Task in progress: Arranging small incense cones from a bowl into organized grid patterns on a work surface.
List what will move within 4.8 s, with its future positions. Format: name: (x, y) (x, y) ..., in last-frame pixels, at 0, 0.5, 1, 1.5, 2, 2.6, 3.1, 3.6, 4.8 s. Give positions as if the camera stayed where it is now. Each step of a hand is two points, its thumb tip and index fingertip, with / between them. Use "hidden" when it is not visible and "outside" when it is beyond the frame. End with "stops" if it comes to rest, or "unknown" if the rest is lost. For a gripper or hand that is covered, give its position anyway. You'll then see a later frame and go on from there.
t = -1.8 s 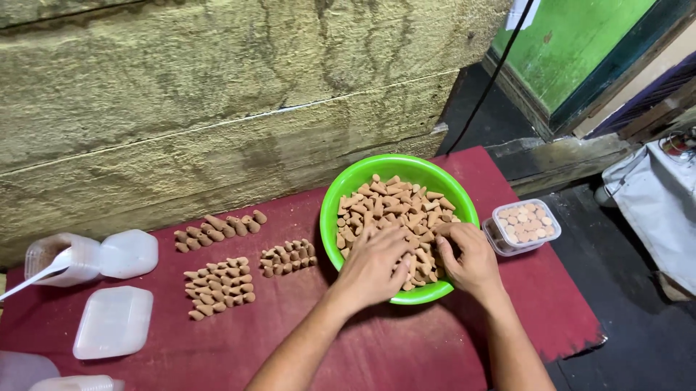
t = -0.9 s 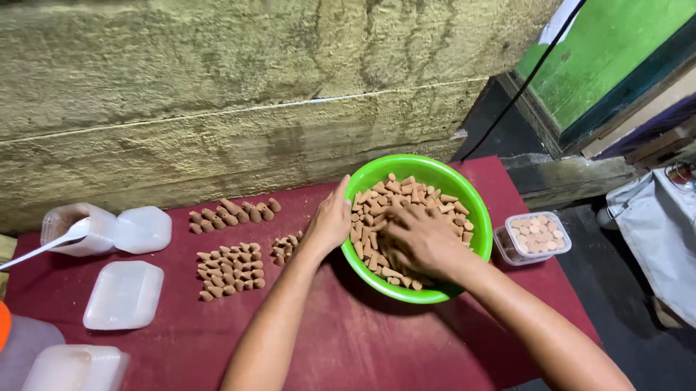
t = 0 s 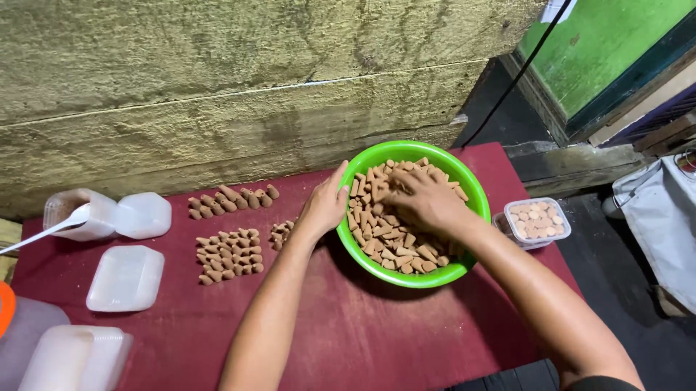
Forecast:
left hand: (344, 190)/(346, 162) (344, 192)/(347, 162) (343, 191)/(346, 161) (343, 193)/(347, 162) (349, 189)/(356, 173) (357, 188)/(354, 181) (371, 199)/(372, 198) (429, 261)/(431, 230) (379, 201)/(385, 201)
right hand: (401, 205)/(382, 196) (413, 222)/(410, 212) (404, 216)/(402, 216) (392, 201)/(400, 198) (385, 199)/(396, 196) (446, 215)/(452, 213) (441, 220)/(449, 215) (456, 216)/(463, 214) (450, 215)/(457, 213)

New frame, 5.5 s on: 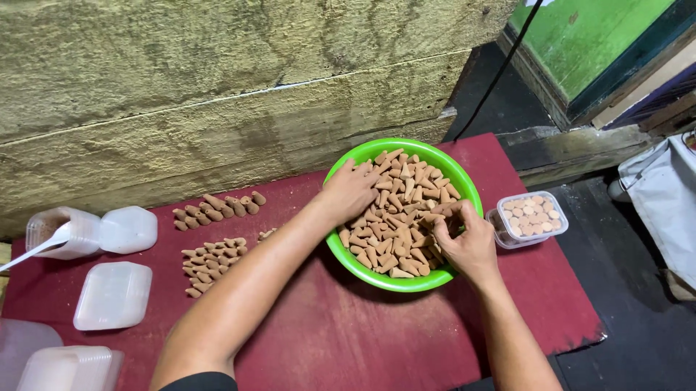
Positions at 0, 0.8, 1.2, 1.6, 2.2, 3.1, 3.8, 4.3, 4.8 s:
brown incense cone: hidden (352, 204) (268, 248) (225, 289) hidden hidden hidden (268, 263) (268, 263)
brown incense cone: (436, 217) (436, 210) (378, 204) (280, 271) (273, 256) (277, 260) stops
left hand: (372, 193)/(369, 195) (354, 213)/(363, 201) (280, 258)/(284, 235) (241, 285)/(242, 273) (266, 265)/(261, 265) (259, 266)/(253, 268) (326, 226)/(333, 216) (362, 197)/(355, 186) (363, 225)/(364, 227)
right hand: (440, 217)/(447, 215) (439, 214)/(442, 205) (375, 216)/(372, 201) (279, 272)/(274, 259) (274, 263)/(275, 259) (279, 268)/(277, 262) (433, 235)/(427, 229) (426, 239)/(423, 234) (429, 238)/(424, 236)

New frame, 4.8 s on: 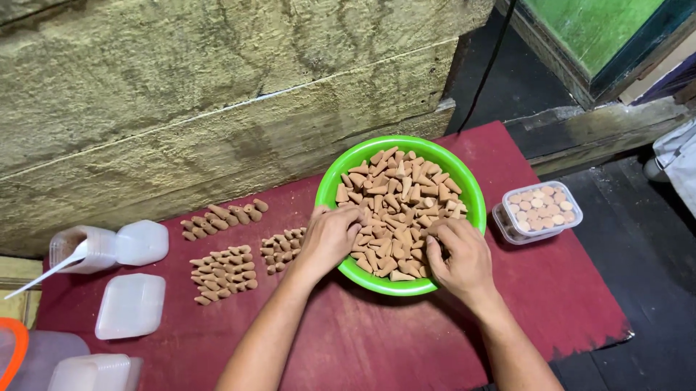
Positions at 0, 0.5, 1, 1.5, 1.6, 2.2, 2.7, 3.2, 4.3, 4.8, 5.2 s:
brown incense cone: hidden hidden hidden hidden hidden hidden hidden hidden (349, 238) (283, 266) (289, 257)
left hand: (360, 228)/(362, 230) (368, 220)/(379, 203) (370, 237)/(378, 225) (389, 232)/(384, 227) (386, 233)/(386, 226) (363, 207)/(360, 191) (388, 218)/(389, 221) (392, 220)/(394, 216) (263, 259)/(256, 261) (271, 273)/(267, 271) (276, 268)/(279, 263)
right hand: (429, 238)/(424, 236) (428, 241)/(427, 240) (427, 241)/(425, 241) (427, 240)/(424, 240) (426, 241)/(425, 240) (419, 223)/(409, 215) (440, 209)/(435, 204) (419, 213)/(423, 208) (348, 225)/(347, 215) (288, 270)/(292, 261) (297, 259)/(295, 256)

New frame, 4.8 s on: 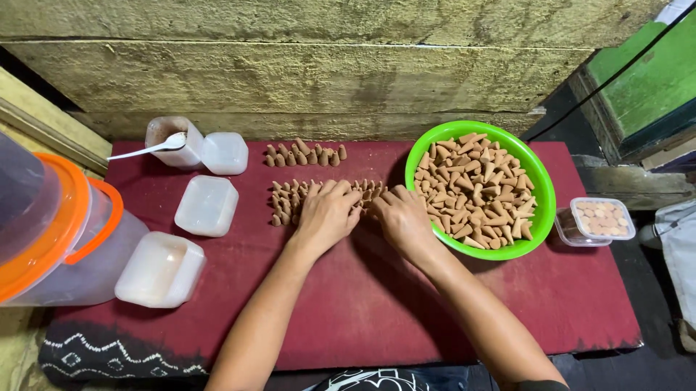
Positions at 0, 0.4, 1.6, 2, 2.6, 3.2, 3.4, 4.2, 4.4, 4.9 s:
left hand: (356, 210)/(353, 208) (353, 210)/(356, 206) (416, 173)/(424, 165) (524, 192)/(528, 170) (457, 199)/(463, 191) (528, 194)/(529, 182) (514, 201)/(518, 198) (479, 176)/(467, 178) (493, 173)/(497, 157) (512, 213)/(512, 203)
right hand: (372, 212)/(377, 205) (374, 207)/(371, 204) (499, 213)/(498, 206) (548, 204)/(537, 194) (545, 208)/(536, 197) (549, 211)/(536, 203) (545, 212)/(534, 203) stops

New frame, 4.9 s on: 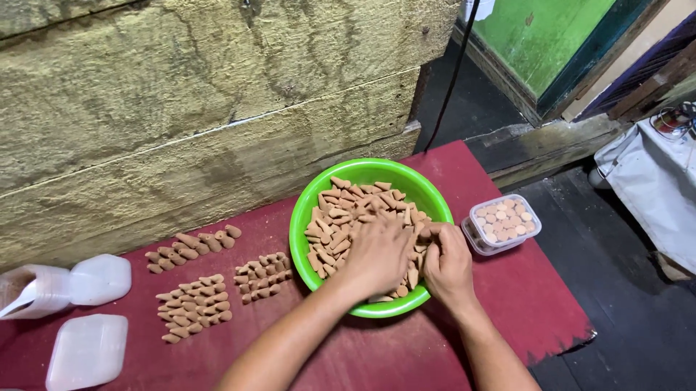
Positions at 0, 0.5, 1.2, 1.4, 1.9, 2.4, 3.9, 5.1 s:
brown incense cone: hidden hidden (360, 186) (333, 180) (325, 186) (326, 189) hidden hidden
brown incense cone: hidden hidden hidden hidden hidden (387, 216) (279, 282) (278, 276)
left hand: (406, 251)/(408, 235) (406, 273)/(420, 250) (360, 193)/(355, 194) (327, 187)/(323, 186) (318, 193)/(313, 192) (322, 195)/(315, 193) (269, 293)/(265, 290) (267, 295)/(269, 283)
right hand: (437, 241)/(423, 237) (440, 246)/(424, 238) (432, 239)/(420, 237) (430, 239)/(418, 236) (398, 216)/(391, 202) (393, 233)/(388, 220) (289, 295)/(294, 284) (292, 290)/(286, 274)

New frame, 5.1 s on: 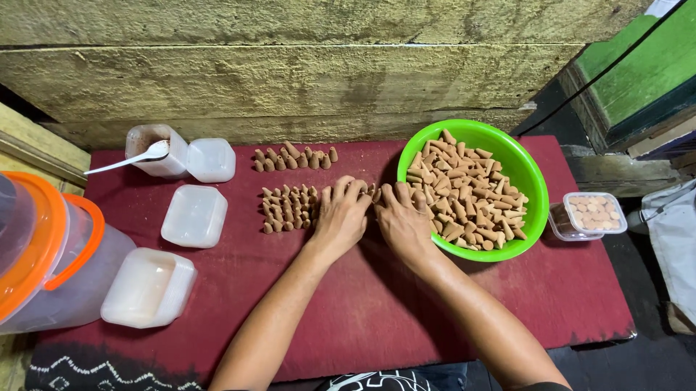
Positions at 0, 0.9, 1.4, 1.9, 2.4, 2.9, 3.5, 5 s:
left hand: (362, 215)/(366, 205) (342, 293)/(340, 271) (343, 291)/(339, 272) (346, 282)/(338, 269) (425, 195)/(426, 185) (486, 205)/(477, 181) (468, 171)/(468, 164) (439, 146)/(435, 141)
right hand: (384, 218)/(381, 203) (418, 281)/(405, 234) (418, 274)/(405, 233) (436, 266)/(423, 248) (503, 214)/(500, 202) (510, 206)/(504, 200) (512, 209)/(504, 206) (495, 196)/(488, 194)

